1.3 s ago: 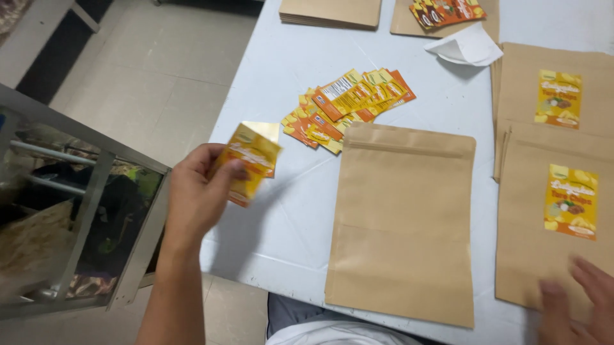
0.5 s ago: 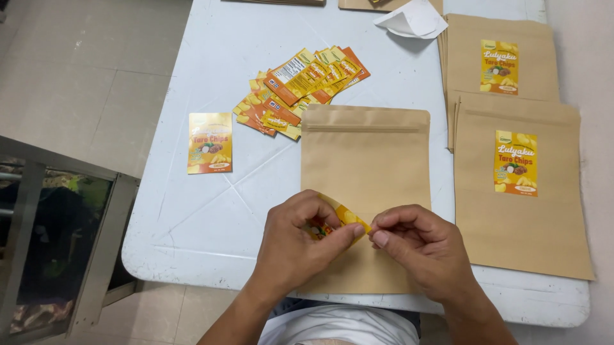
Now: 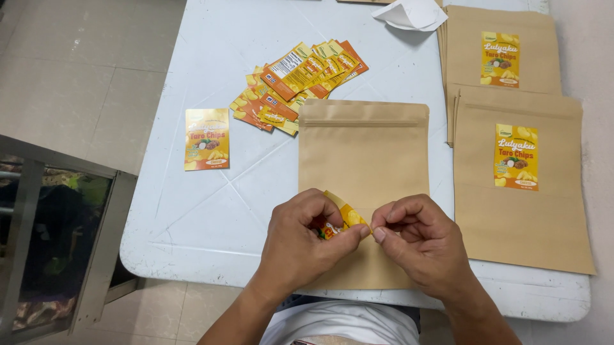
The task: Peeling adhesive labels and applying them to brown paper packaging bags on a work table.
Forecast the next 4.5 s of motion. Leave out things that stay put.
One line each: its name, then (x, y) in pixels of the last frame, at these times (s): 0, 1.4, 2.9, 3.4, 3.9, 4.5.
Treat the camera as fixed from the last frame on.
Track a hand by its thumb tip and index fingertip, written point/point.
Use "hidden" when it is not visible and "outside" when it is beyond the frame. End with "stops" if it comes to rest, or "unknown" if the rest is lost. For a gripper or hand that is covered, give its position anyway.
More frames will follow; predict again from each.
yellow taro chips label: (341, 216) (345, 211) (367, 237) (374, 217) (371, 193) (363, 169)
left hand: (364, 228)/(332, 231) (370, 222)/(343, 218) (352, 221)/(352, 225) (365, 221)/(345, 193) (361, 189)/(354, 153) (355, 186)/(346, 161)
right hand: (379, 233)/(392, 223) (384, 230)/(401, 217) (384, 244)/(355, 228) (373, 242)/(360, 227) (380, 200)/(372, 204) (375, 186)/(384, 189)

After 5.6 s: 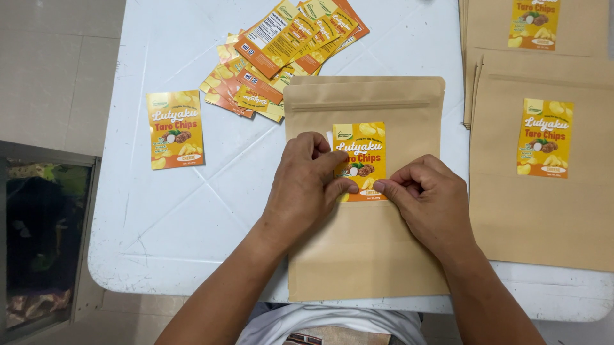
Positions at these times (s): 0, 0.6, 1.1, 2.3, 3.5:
white label backing paper: hidden hidden hidden (322, 141) (308, 242)
left hand: (356, 179)/(346, 153) (357, 180)/(347, 154) (357, 183)/(345, 157) (333, 163)/(305, 108) (289, 271)/(270, 199)
right hand: (380, 180)/(392, 185) (381, 181)/(393, 185) (375, 128)/(406, 135) (377, 134)/(373, 132) (343, 185)/(359, 141)

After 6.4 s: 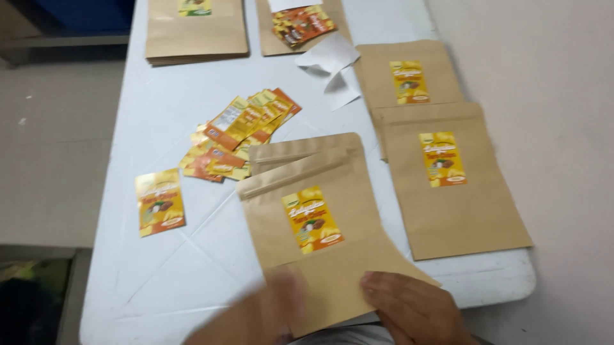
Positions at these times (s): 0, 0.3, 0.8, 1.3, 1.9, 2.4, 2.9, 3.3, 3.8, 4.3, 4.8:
yellow taro chips label: (312, 219) (306, 216) (302, 216) (312, 221) (450, 164) (429, 175) stops
yellow taro chips label: (159, 202) (159, 202) (159, 202) (159, 202) (159, 202) (159, 202) (156, 202) (141, 204) (318, 271) (306, 279) (309, 283)
brown paper pouch: (324, 240) (314, 242) (309, 247) (316, 249) (456, 186) (439, 187) (430, 197) stops
brown paper pouch: hidden hidden hidden hidden (310, 248) (314, 233) (306, 233) stops
left hand: (288, 342)/(279, 272) (266, 295)/(258, 278) (271, 297)/(247, 291) (273, 296)/(251, 291) (267, 295)/(258, 272) (264, 274)/(258, 254) (184, 218)/(123, 197) (154, 228)/(118, 204) (317, 292)/(308, 283) (323, 266)/(304, 277) (328, 267)/(310, 276)
right hand: (377, 311)/(361, 295) (356, 320)/(350, 308) (381, 280)/(389, 248) (384, 276)/(395, 254) (525, 223)/(527, 215) (459, 228)/(465, 222) (365, 293)/(376, 246) (361, 289)/(368, 247) (343, 259)/(339, 243) (343, 273)/(341, 258) (344, 270)/(348, 255)

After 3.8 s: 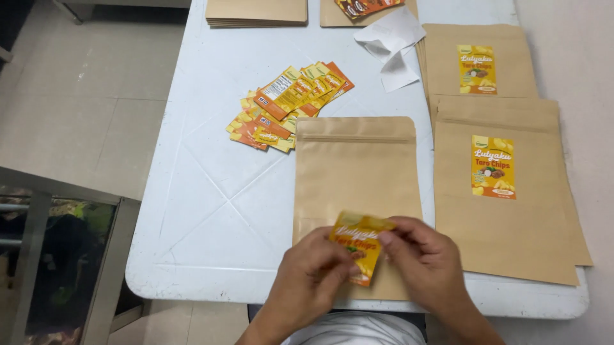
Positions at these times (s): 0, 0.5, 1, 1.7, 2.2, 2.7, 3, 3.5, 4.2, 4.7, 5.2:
yellow taro chips label: (358, 247) (347, 252) (351, 257) (351, 255) (354, 243) (365, 212) (368, 210) (367, 211) (372, 207) (371, 215) (364, 227)
white label backing paper: hidden hidden hidden hidden hidden hidden hidden hidden (371, 201) (381, 231) hidden
left hand: (354, 268)/(347, 256) (367, 242)/(346, 250) (371, 244)/(352, 250) (376, 243)/(355, 254) (378, 241)/(356, 249) (374, 235)/(374, 229) (378, 236)/(379, 236) (373, 238)/(373, 238) (374, 236)/(381, 239) (372, 241)/(375, 246) (366, 234)/(375, 236)
right hand: (383, 240)/(380, 224) (382, 253)/(382, 238) (384, 251)/(392, 236) (386, 253)/(399, 235) (387, 250)/(401, 234) (403, 234)/(426, 218) (395, 239)/(419, 226) (386, 239)/(385, 242) (389, 238)/(389, 241) (396, 234)/(412, 223) (376, 262)/(355, 235)

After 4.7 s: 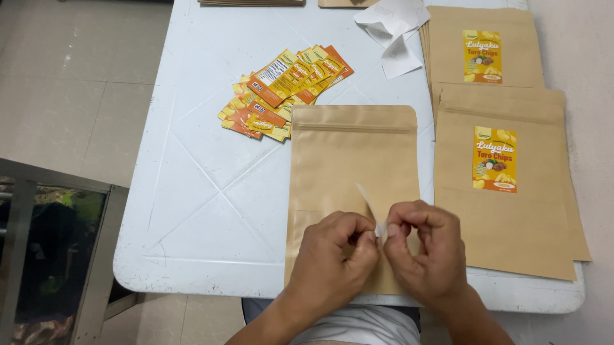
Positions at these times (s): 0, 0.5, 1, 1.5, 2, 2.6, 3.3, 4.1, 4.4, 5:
yellow taro chips label: (368, 209) (361, 222) (362, 193) (353, 172) (351, 171) (351, 171) (351, 172) (353, 172) (358, 172) (363, 152)
white label backing paper: (378, 226) hidden hidden hidden hidden hidden hidden hidden hidden (358, 164)
left hand: (369, 237)/(372, 242) (363, 229)/(372, 232) (359, 192)/(347, 154) (344, 188)/(328, 158) (340, 186)/(339, 170) (340, 187)/(340, 168) (342, 190)/(341, 169) (323, 178)/(324, 158) (333, 162)/(315, 135) (354, 165)/(326, 127)
right hand: (393, 229)/(411, 218) (372, 259)/(351, 230) (373, 197)/(364, 196) (365, 186)/(376, 185) (366, 186)/(380, 186) (366, 187)/(381, 187) (361, 181)/(382, 181) (373, 134)/(391, 139) (368, 140)/(373, 146) (370, 140)/(369, 143)

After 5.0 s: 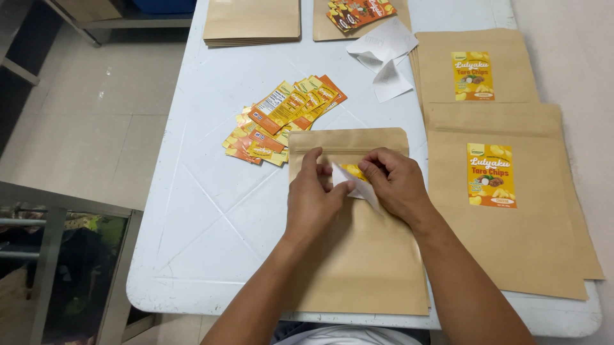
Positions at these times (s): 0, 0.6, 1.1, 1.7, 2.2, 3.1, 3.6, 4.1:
yellow taro chips label: (353, 174) (341, 196) (340, 205) stops
white label backing paper: (353, 185) (250, 245) (325, 106) (395, 67) (385, 56) stops
left hand: (346, 187)/(319, 151) (241, 252)/(234, 248) (308, 140)/(303, 122) (398, 103)/(387, 96) (368, 93)/(365, 73) (299, 202)/(284, 169) (295, 200)/(284, 169) (294, 199)/(282, 170)
right hand: (361, 163)/(361, 165) (327, 202)/(346, 182) (315, 230)/(312, 192) (343, 213)/(330, 211) (345, 196)/(330, 191) (314, 270)/(329, 215) (319, 344)/(322, 274) (332, 333)/(334, 287)

